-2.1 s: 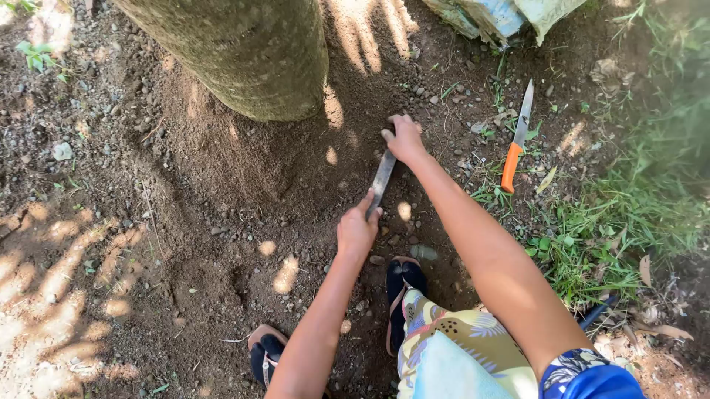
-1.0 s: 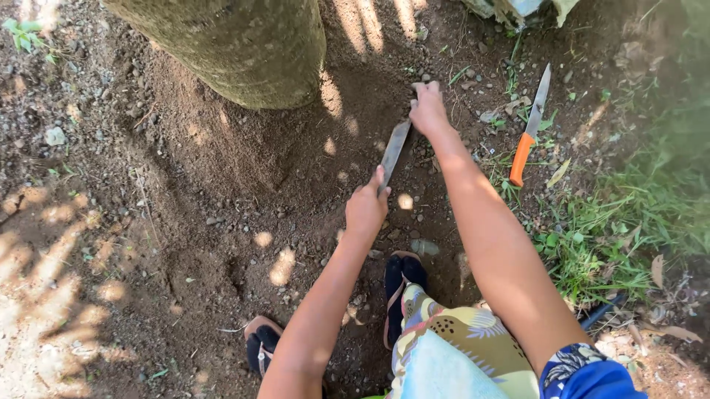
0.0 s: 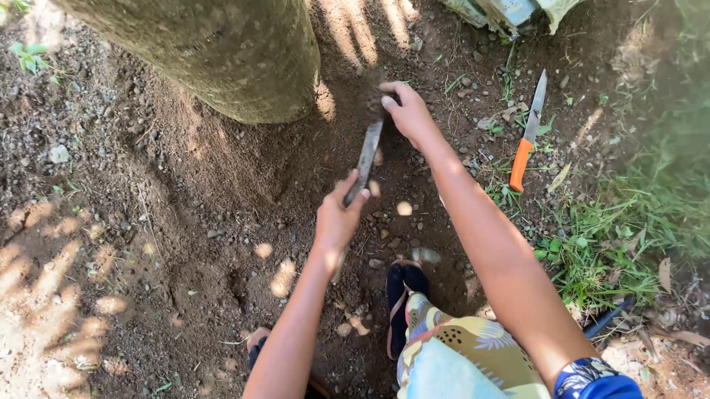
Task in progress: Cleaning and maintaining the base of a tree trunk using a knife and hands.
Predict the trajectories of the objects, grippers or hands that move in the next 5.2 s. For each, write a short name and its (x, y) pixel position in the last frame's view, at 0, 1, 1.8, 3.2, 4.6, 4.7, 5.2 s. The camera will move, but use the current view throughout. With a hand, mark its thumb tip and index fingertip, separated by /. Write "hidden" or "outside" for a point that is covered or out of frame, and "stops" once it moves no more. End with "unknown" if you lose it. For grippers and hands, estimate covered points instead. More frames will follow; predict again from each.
machete with wooden handle: (356, 188) (318, 244) (349, 206) (269, 322) (250, 327) (278, 312) (237, 310)
left hand: (370, 194)/(360, 172) (317, 268)/(311, 236) (359, 219)/(348, 196) (280, 339)/(278, 313) (258, 338)/(266, 312) (291, 326)/(290, 293) (251, 326)/(252, 293)
right hand: (384, 99)/(383, 86) (395, 92)/(395, 75) (369, 123)/(373, 113) (369, 219)/(366, 196) (366, 192)/(377, 169) (350, 203)/(364, 186) (329, 206)/(332, 198)

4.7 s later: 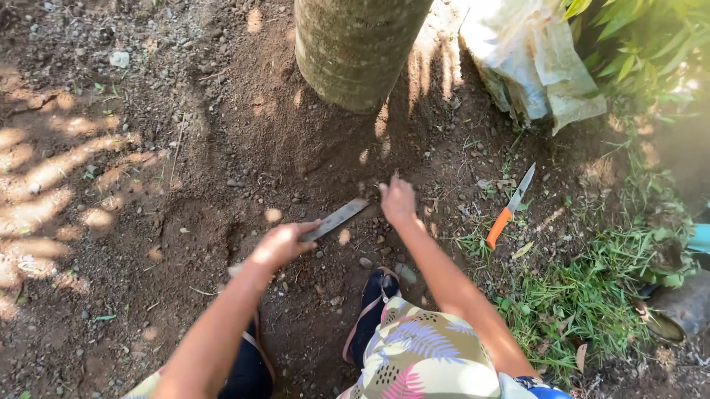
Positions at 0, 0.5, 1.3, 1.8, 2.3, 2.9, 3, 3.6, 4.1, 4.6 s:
machete with wooden handle: (305, 235) (290, 207) (258, 170) (249, 221) (259, 229) (286, 219) (285, 213) (249, 166) (269, 173) (347, 225)
left hand: (314, 249)/(319, 224) (301, 221)/(304, 202) (259, 179)/(261, 172) (250, 240)/(262, 221) (264, 248)/(274, 226) (302, 231)/(304, 206) (295, 224)/(300, 200) (278, 180)/(270, 160) (278, 180)/(274, 174) (346, 231)/(352, 211)
right hand: (382, 182)/(394, 176) (374, 172)/(375, 170) (381, 146)/(379, 132) (384, 187)/(401, 175) (394, 182)/(401, 172) (365, 187)/(374, 187) (369, 177)/(371, 177) (371, 130)/(366, 113) (408, 133)/(403, 122) (412, 173)/(418, 161)

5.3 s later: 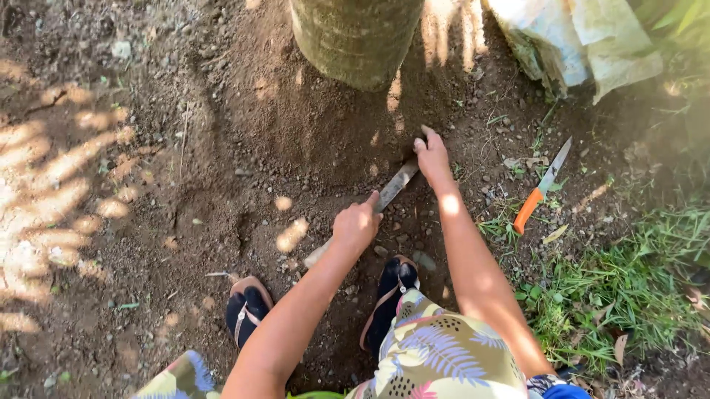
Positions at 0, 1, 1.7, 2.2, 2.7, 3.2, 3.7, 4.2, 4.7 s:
machete with wooden handle: (372, 207) (387, 203) (389, 189) (390, 150) (335, 200) (346, 218) (354, 215) (311, 195) (278, 198)
left hand: (378, 218)/(375, 191) (389, 216)/(388, 191) (399, 194)/(397, 170) (397, 154)/(403, 145) (334, 212)/(338, 195) (352, 226)/(353, 202) (360, 224)/(360, 198) (316, 203)/(320, 179) (283, 207)/(286, 178)
right hand: (418, 140)/(424, 126) (431, 133)/(440, 122) (443, 130)/(438, 126) (470, 47)/(430, 49) (471, 31)/(438, 29) (425, 125)/(431, 126) (408, 156)/(423, 146) (416, 116)/(408, 110) (415, 108)/(406, 93)

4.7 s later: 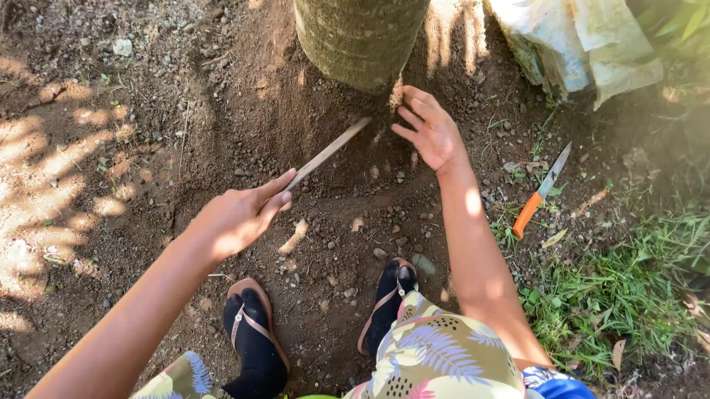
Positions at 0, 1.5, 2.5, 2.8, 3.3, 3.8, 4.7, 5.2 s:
machete with wooden handle: (284, 188) (294, 176) (319, 218) (335, 204) (312, 156) (328, 147) (250, 232) (246, 194)
left hand: (289, 197)/(291, 170) (303, 185)/(305, 165) (323, 229)/(327, 202) (343, 212)/(346, 192) (320, 163)/(309, 154) (333, 160)/(317, 153) (254, 244)/(261, 218) (249, 202)/(259, 178)
right hand: (415, 102)/(406, 89) (395, 126)/(385, 131) (429, 122)/(431, 134) (403, 154)/(422, 143) (426, 83)/(407, 94) (466, 68)/(468, 76) (344, 204)/(366, 196) (366, 145)/(372, 147)

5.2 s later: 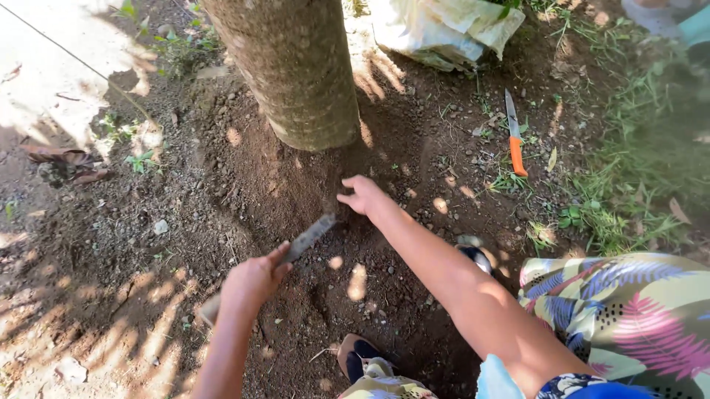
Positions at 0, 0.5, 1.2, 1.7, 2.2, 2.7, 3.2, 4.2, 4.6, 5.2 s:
machete with wooden handle: (281, 260) (251, 219) (213, 249) (252, 236) (263, 203) (218, 222) (250, 179) (213, 173) (237, 174) (254, 250)
left hand: (287, 264)/(284, 245) (269, 226)/(263, 199) (215, 263)/(208, 251) (261, 249)/(246, 234) (268, 242)/(254, 204) (226, 235)/(211, 220) (250, 213)/(238, 176) (218, 184)/(208, 164) (239, 200)/(231, 175) (274, 277)/(250, 254)
right hand: (344, 181)/(349, 181) (344, 133)/(344, 141) (342, 194)/(339, 182) (357, 222)/(378, 204) (342, 193)/(346, 197) (326, 152)/(346, 141) (325, 164)/(348, 146) (323, 169)/(341, 151) (326, 170)/(340, 151) (366, 205)/(386, 189)

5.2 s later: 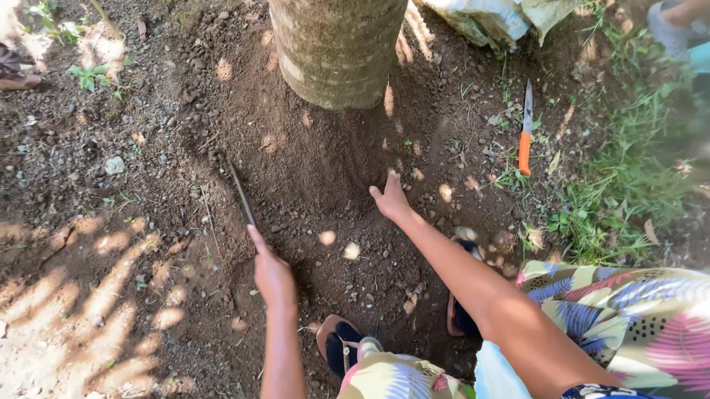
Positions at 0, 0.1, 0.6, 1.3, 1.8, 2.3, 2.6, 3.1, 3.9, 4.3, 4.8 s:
machete with wooden handle: (251, 222) (271, 237) (331, 277) (378, 267) (332, 241) (301, 293) (327, 256) (336, 224) (289, 262) (319, 250) (324, 209)
left hand: (271, 254)/(246, 226) (290, 268)/(267, 240) (344, 319)/(322, 278) (384, 286)/(366, 250) (334, 267)/(330, 236) (301, 307)/(304, 280) (314, 270)/(331, 247) (338, 237)/(343, 220) (286, 278)/(293, 252) (321, 260)/(321, 246) (324, 229)/(327, 205)
right hand: (372, 186)/(394, 172) (366, 195)/(390, 175) (365, 200)/(380, 191) (396, 172)/(387, 172) (391, 127)/(387, 126) (373, 105)/(386, 83) (384, 152)/(398, 131) (388, 162)/(392, 150) (399, 163)/(413, 145) (373, 199)/(389, 180) (390, 131)/(392, 122)

